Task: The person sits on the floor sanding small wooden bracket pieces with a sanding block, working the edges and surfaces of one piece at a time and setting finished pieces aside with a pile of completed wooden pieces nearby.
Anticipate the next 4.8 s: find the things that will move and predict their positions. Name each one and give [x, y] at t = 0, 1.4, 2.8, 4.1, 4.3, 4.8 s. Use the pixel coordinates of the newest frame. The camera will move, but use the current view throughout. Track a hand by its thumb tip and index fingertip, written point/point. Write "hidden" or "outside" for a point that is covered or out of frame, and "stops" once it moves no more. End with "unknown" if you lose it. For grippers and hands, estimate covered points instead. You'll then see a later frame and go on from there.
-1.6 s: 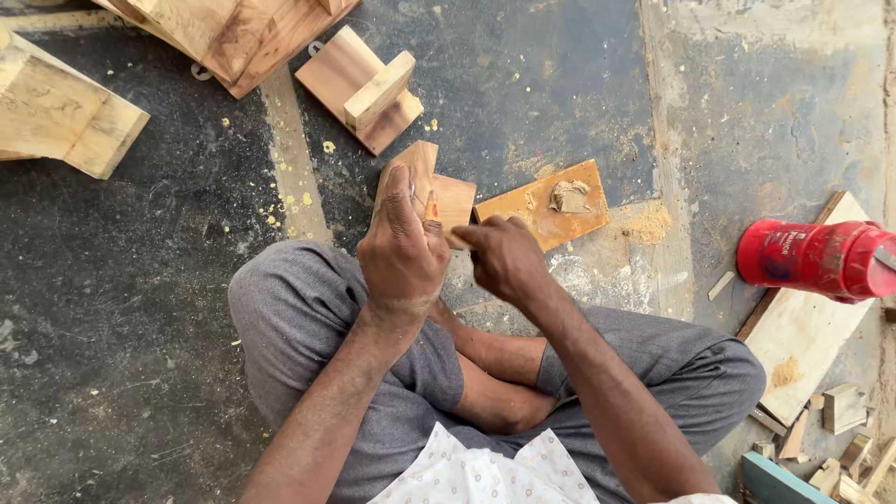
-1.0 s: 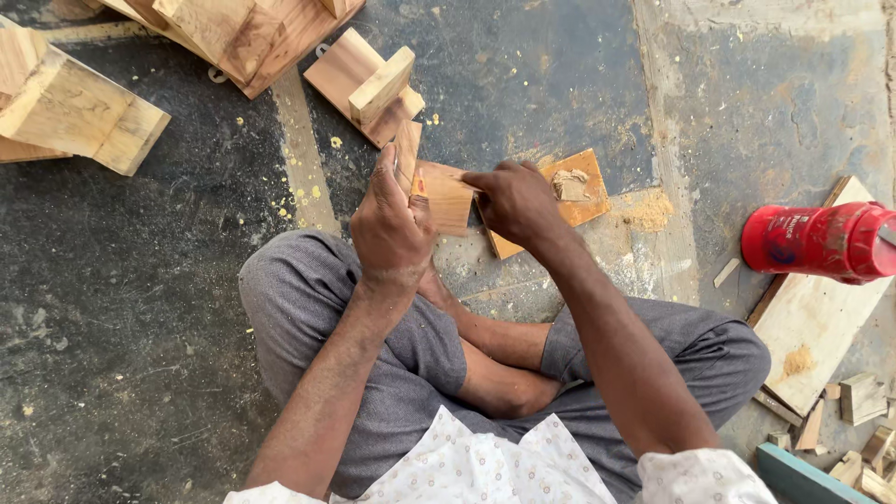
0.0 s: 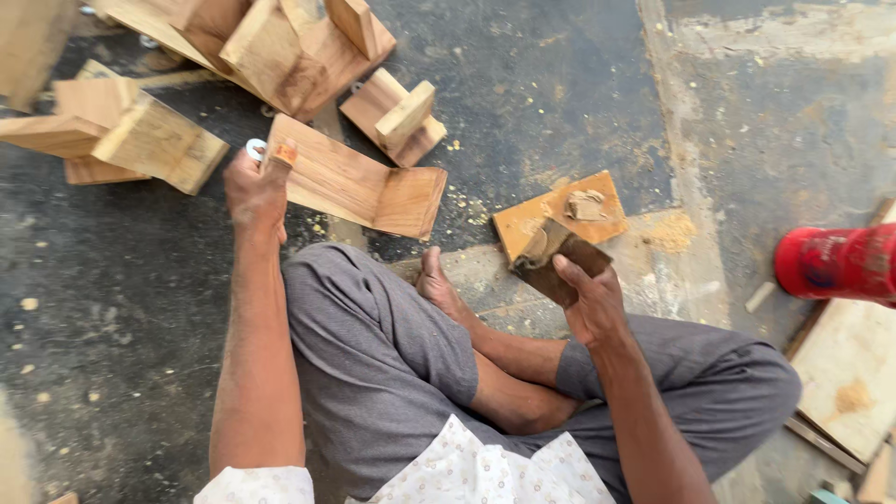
long reddish L-shaped wooden bracket: [356, 185] [353, 168] [459, 206] outside outside outside
dark square sanding pad: [557, 260] [612, 242] [540, 289] hidden hidden hidden
left hand: [292, 141]/[283, 162] [232, 140]/[245, 155] [411, 153]/[394, 174] outside outside outside
right hand: [561, 263]/[558, 239] [612, 247]/[617, 219] [540, 294]/[525, 268] [404, 220]/[363, 219] [409, 215]/[370, 209] [418, 191]/[387, 188]

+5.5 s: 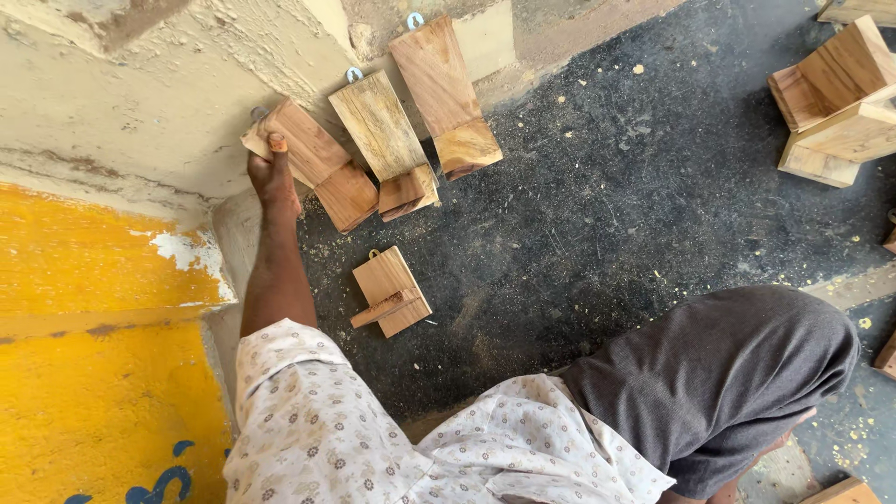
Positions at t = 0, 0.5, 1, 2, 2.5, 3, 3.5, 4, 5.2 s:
small wooden bracket with pale shelf: [888, 356] [888, 356] [888, 356] [888, 356] outside outside [787, 451] outside outside
left hand: [274, 125]/[266, 118] [298, 121]/[288, 120] [356, 174]/[355, 167] outside outside outside [871, 429]/[809, 426] [839, 425]/[801, 454] outside
right hand: [825, 391]/[796, 356] [830, 388]/[805, 356] [788, 397]/[783, 376] outside outside outside outside outside outside

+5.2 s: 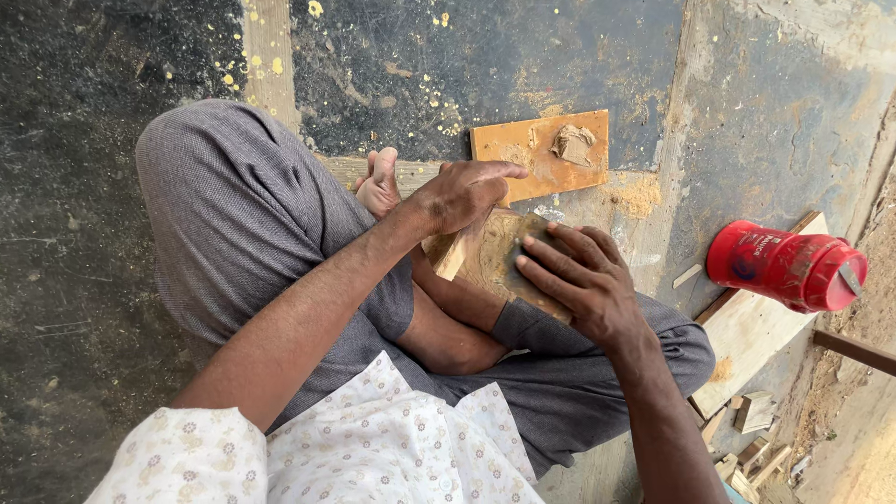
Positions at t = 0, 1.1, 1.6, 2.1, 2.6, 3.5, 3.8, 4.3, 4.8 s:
small wooden bracket with pale shelf: [473, 249] [490, 242] [477, 213] [476, 212] [474, 208] [463, 209] [458, 211] stops
dark square sanding pad: [539, 266] [627, 225] [578, 168] [569, 225] [533, 242] [516, 225] [506, 218] [499, 208] [486, 218]
left hand: [500, 184]/[523, 173] [480, 170]/[517, 137] [451, 153]/[482, 113] [466, 137]/[495, 108] [484, 140]/[511, 110] [488, 138]/[511, 103] [494, 145]/[518, 110] [490, 144]/[518, 112] [497, 148]/[527, 120]
right hand: [531, 290]/[517, 259] [629, 239]/[617, 209] [593, 182]/[579, 167] [574, 222]/[543, 200] [536, 249]/[510, 227] [514, 264]/[484, 234] [502, 268]/[488, 249] [511, 243]/[482, 210] [499, 240]/[484, 224]

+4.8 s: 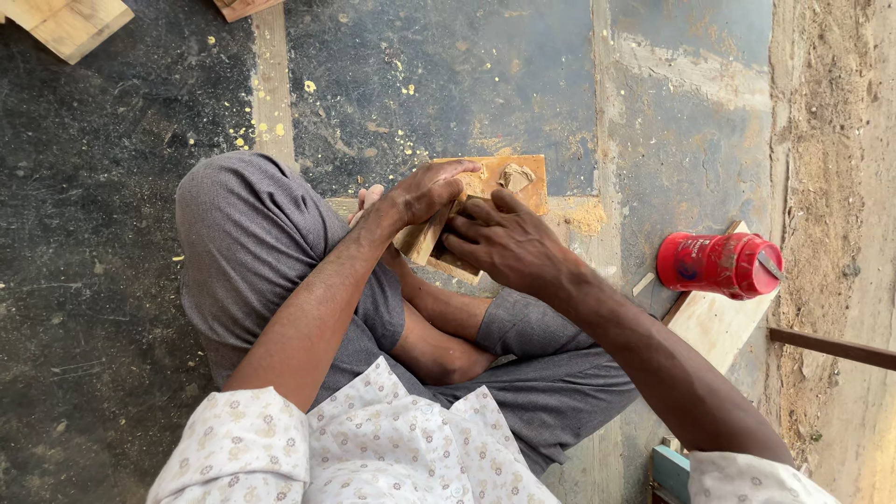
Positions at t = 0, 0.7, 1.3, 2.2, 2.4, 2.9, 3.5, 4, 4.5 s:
small wooden bracket with pale shelf: [431, 238] [433, 234] [448, 238] [434, 235] [440, 240] [428, 239] [449, 235] [431, 239] [450, 239]
dark square sanding pad: [456, 241] [460, 233] [516, 243] [471, 241] [468, 243] [450, 247] [535, 264] [457, 234] [536, 265]
right hand: [470, 258]/[456, 247] [465, 256]/[450, 241] [526, 257]/[502, 238] [476, 270]/[455, 244] [478, 274]/[460, 249] [455, 262]/[445, 249] [539, 282]/[518, 273] [458, 249]/[449, 241] [541, 282]/[528, 274]

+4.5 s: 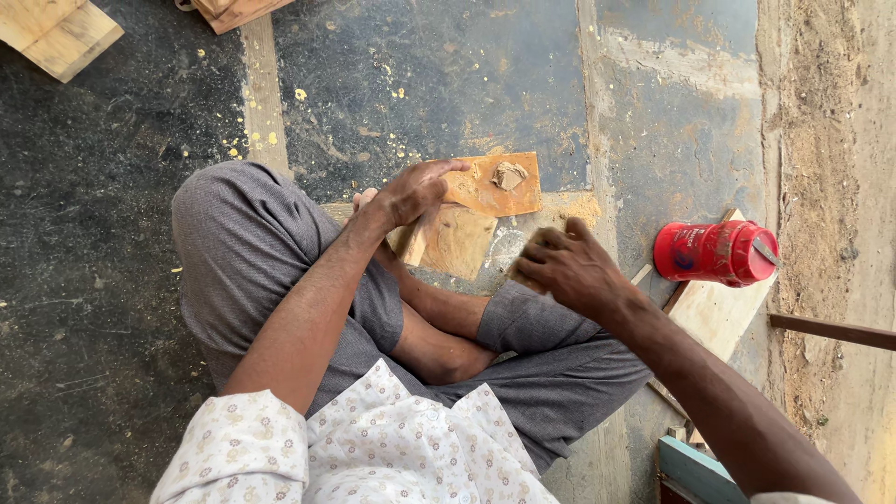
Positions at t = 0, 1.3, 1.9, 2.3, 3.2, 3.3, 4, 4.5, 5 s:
small wooden bracket with pale shelf: [445, 238] [417, 194] [439, 195] [447, 214] [404, 205] [407, 209] [413, 203] stops
dark square sanding pad: [532, 260] [542, 174] [542, 233] [525, 208] [443, 206] [446, 205] [443, 216] [462, 195] [449, 216]
left hand: [444, 189]/[469, 162] [402, 139]/[370, 120] [413, 201]/[413, 117] [421, 223]/[443, 143] [423, 156]/[401, 159] [428, 154]/[413, 165] [443, 145]/[425, 151] [443, 143]/[423, 155] [448, 148]/[428, 158]
right hand: [538, 276]/[524, 269] [564, 177]/[548, 149] [559, 235]/[542, 212] [538, 214]/[523, 192] [445, 221]/[445, 200] [451, 220]/[450, 199] [464, 237]/[447, 195] [497, 203]/[462, 183] [473, 217]/[452, 205]

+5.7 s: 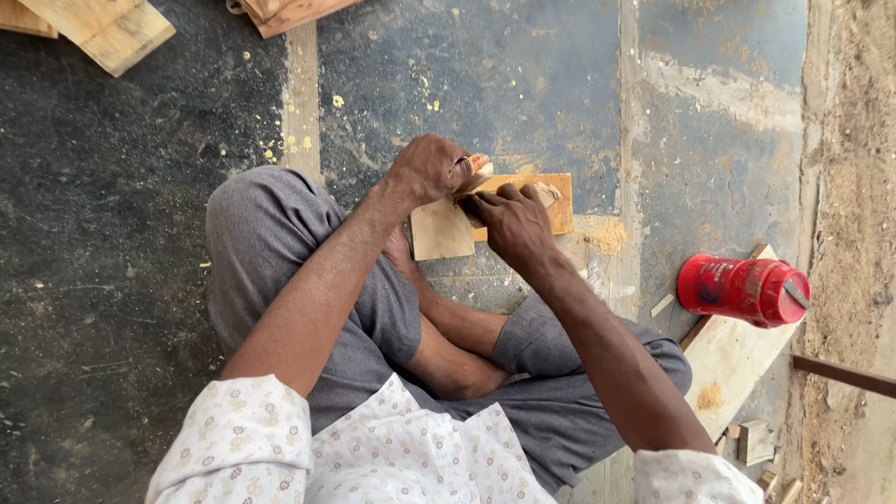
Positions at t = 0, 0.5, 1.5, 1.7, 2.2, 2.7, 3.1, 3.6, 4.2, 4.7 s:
dark square sanding pad: [472, 209] [484, 217] [457, 213] [467, 211] [483, 220] [451, 212] [465, 221] [441, 221] [517, 239] [494, 259]
left hand: [481, 158]/[462, 173] [481, 160]/[452, 177] [482, 164]/[460, 172] [485, 170]/[458, 172] [480, 161]/[456, 169] [482, 172]/[458, 179] [476, 166]/[447, 170] [477, 163]/[452, 171] [466, 131]/[448, 150] [476, 138]/[450, 158]
right hand: [493, 213]/[466, 200] [498, 220]/[481, 217] [475, 221]/[455, 205] [482, 224]/[457, 201] [505, 228]/[485, 211] [468, 223]/[444, 217] [489, 236]/[466, 216] [460, 242]/[434, 228] [532, 257]/[509, 230] [516, 268]/[489, 242]

